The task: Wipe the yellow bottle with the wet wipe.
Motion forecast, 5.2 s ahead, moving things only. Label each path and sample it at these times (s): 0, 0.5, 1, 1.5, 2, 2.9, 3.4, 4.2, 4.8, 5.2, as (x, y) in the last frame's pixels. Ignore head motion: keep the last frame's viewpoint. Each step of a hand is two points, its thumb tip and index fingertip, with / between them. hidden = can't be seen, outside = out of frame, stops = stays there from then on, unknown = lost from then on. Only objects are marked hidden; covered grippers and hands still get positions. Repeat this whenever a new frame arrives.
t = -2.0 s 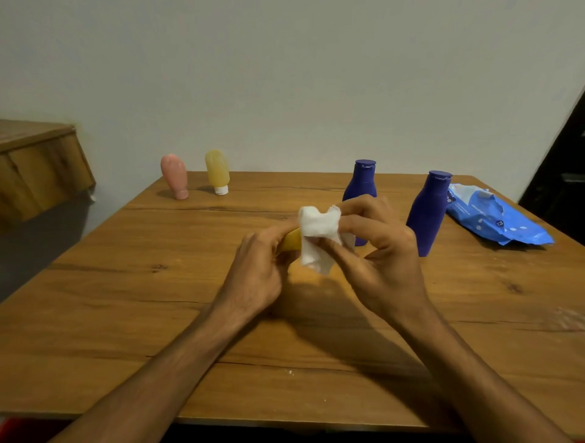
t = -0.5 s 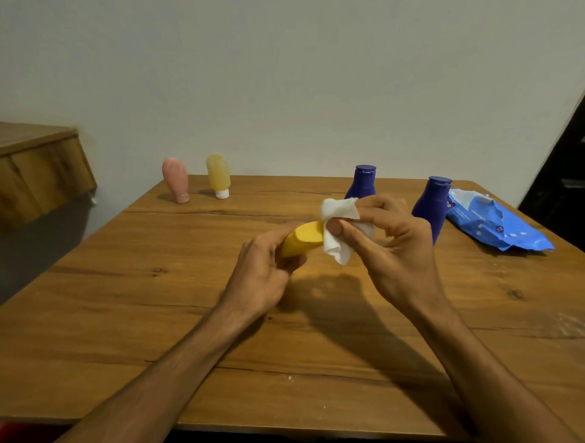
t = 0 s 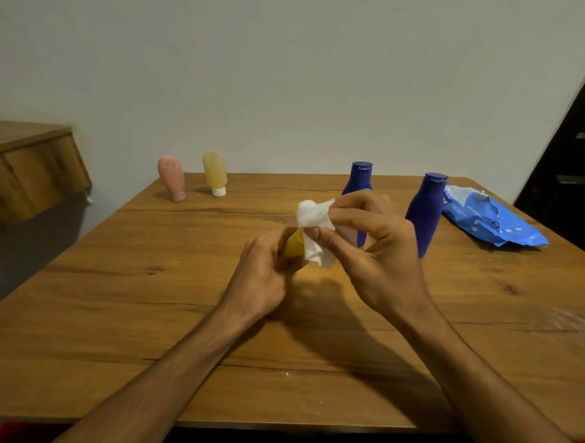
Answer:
opaque yellow bottle: (292, 245) (296, 238) (292, 239) (302, 246) (312, 260) (307, 264) (314, 263) (303, 255) (303, 264) (299, 254)
white wet wipe: (318, 227) (335, 221) (327, 226) (353, 208) (337, 219) (322, 230) (331, 224) (338, 217) (339, 217) (336, 221)
left hand: (306, 258)/(311, 227) (298, 258)/(306, 224) (301, 257)/(305, 221) (319, 255)/(314, 227) (330, 274)/(327, 239) (326, 274)/(328, 237) (335, 272)/(324, 221) (330, 263)/(315, 221) (330, 253)/(321, 227) (320, 241)/(321, 229)
right hand: (313, 225)/(317, 204) (331, 220)/(335, 202) (321, 224)/(323, 212) (353, 201)/(354, 195) (336, 216)/(341, 214) (329, 233)/(325, 223) (335, 228)/(334, 214) (344, 218)/(344, 203) (343, 222)/(343, 209) (337, 226)/(336, 217)

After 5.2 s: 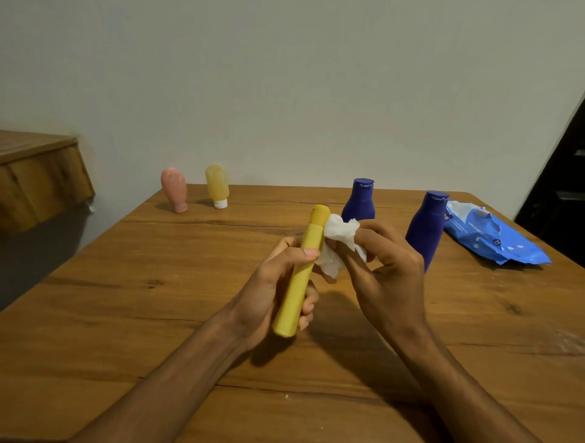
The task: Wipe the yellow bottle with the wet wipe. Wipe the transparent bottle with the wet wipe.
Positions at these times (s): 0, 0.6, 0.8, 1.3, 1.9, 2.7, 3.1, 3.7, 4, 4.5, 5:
opaque yellow bottle: (301, 272) (302, 271) (301, 273) (300, 276) (306, 282) (299, 275) (283, 255) (295, 222) stops
white wet wipe: (338, 239) (346, 235) (340, 239) (334, 240) (357, 229) (326, 246) (312, 264) (335, 251) (333, 247) (322, 255) (303, 254)
left hand: (322, 260)/(322, 246) (304, 241)/(334, 252) (304, 241)/(337, 256) (304, 242)/(337, 260) (312, 249)/(343, 265) (285, 226)/(340, 259) (291, 230)/(305, 236) (306, 217)/(301, 209) (309, 216)/(305, 208) (307, 221)/(303, 209) (302, 224)/(296, 210)
right hand: (339, 244)/(338, 235) (347, 240)/(348, 230) (343, 243)/(342, 230) (339, 245)/(339, 229) (357, 228)/(356, 217) (322, 247)/(323, 235) (311, 269)/(306, 258) (330, 243)/(331, 233) (328, 238)/(329, 232) (317, 246)/(318, 242) (299, 245)/(299, 238)

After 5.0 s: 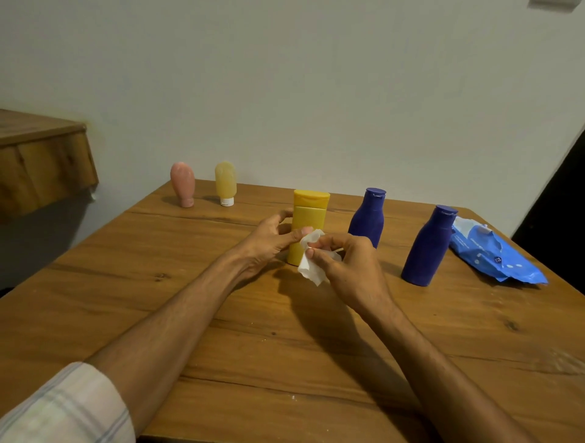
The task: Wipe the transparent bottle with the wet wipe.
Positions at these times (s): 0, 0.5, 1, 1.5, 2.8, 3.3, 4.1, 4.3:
white wet wipe: (313, 258) (232, 233) (230, 206) (223, 209) (336, 244) (335, 249) (327, 250) (318, 258)
translucent pale yellow bottle with white cap: (226, 184) (226, 184) (226, 184) (224, 176) (303, 223) (313, 247) (325, 268) (330, 245)
left hand: (313, 229)/(306, 214) (233, 212)/(222, 202) (235, 200)/(215, 184) (240, 194)/(223, 184) (315, 261)/(298, 226) (330, 295)/(321, 254) (333, 311)/(328, 263) (331, 309)/(329, 265)
right hand: (310, 249)/(310, 242) (234, 223)/(237, 214) (234, 198)/(238, 194) (229, 199)/(234, 194) (328, 244)/(329, 224) (330, 252)/(331, 241) (328, 266)/(327, 254) (322, 278)/(318, 265)

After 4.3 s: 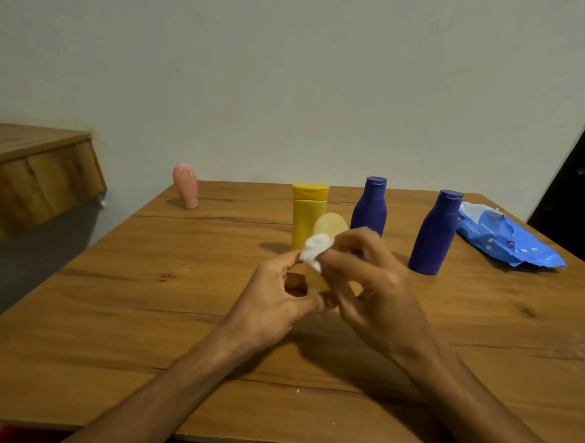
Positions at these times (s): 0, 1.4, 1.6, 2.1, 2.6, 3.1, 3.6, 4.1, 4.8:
white wet wipe: (315, 249) (352, 229) (339, 228) (334, 238) (344, 240) (321, 244) (325, 241) (305, 270) (359, 229)
translucent pale yellow bottle with white cap: (329, 236) (327, 263) (328, 268) (326, 262) (318, 253) (320, 265) (326, 277) (331, 237) (316, 239)
left hand: (333, 301)/(330, 256) (333, 303)/(335, 273) (337, 311)/(334, 277) (334, 304)/(334, 268) (323, 286)/(327, 260) (330, 299)/(330, 271) (335, 309)/(337, 275) (323, 304)/(331, 268) (321, 272)/(327, 247)
right hand: (321, 269)/(317, 257) (347, 241)/(347, 226) (342, 245)/(337, 228) (339, 256)/(333, 244) (342, 249)/(338, 238) (332, 262)/(324, 251) (329, 263)/(327, 248) (306, 292)/(303, 278) (356, 241)/(352, 230)

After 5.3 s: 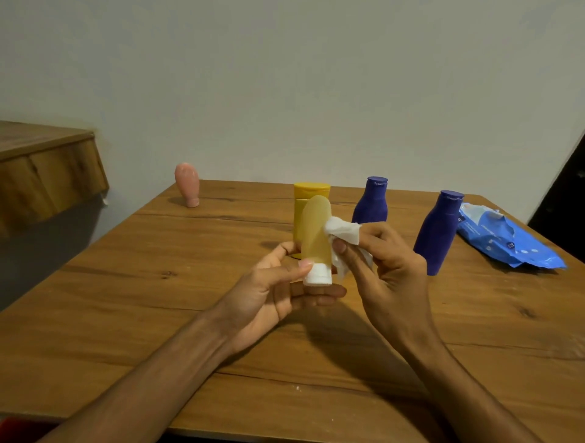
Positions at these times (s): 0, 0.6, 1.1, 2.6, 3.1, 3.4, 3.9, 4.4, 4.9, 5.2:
white wet wipe: (344, 237) (353, 233) (330, 252) (329, 244) (322, 248) (344, 231) (314, 256) (330, 243) (340, 240) (347, 236)
translucent pale yellow bottle with white cap: (316, 237) (302, 236) (314, 230) (325, 259) (331, 257) (338, 269) (344, 236) (328, 275) (332, 257) (328, 248)
left hand: (316, 267)/(321, 241) (308, 253)/(317, 249) (311, 261)/(322, 242) (333, 290)/(334, 253) (335, 296)/(338, 257) (338, 305)/(341, 263) (332, 297)/(341, 261) (334, 297)/(340, 257) (333, 297)/(333, 255) (327, 285)/(329, 251)
right hand: (342, 244)/(336, 228) (352, 239)/(348, 223) (330, 262)/(326, 248) (335, 258)/(333, 250) (331, 260)/(329, 256) (349, 243)/(345, 236) (316, 282)/(317, 262) (328, 263)/(327, 251) (347, 251)/(345, 249) (353, 251)/(349, 241)

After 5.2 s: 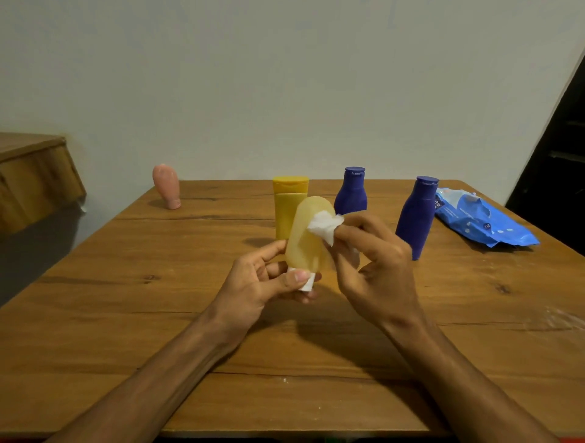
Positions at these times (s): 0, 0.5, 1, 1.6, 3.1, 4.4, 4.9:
white wet wipe: (325, 227) (319, 218) (334, 209) (330, 218) (327, 223) (298, 247) (322, 230)
translucent pale yellow bottle with white cap: (307, 240) (308, 248) (312, 247) (304, 236) (270, 223) (264, 233) (261, 223)
left hand: (307, 276)/(309, 243) (313, 280)/(311, 250) (306, 279)/(309, 249) (309, 263)/(314, 243) (269, 235)/(292, 233) (281, 241)/(294, 237) (281, 244)/(278, 233)
right hand: (331, 241)/(328, 232) (329, 241)/(321, 227) (338, 230)/(332, 215) (334, 235)/(326, 224) (333, 240)/(326, 224) (303, 252)/(307, 242) (325, 241)/(319, 221)

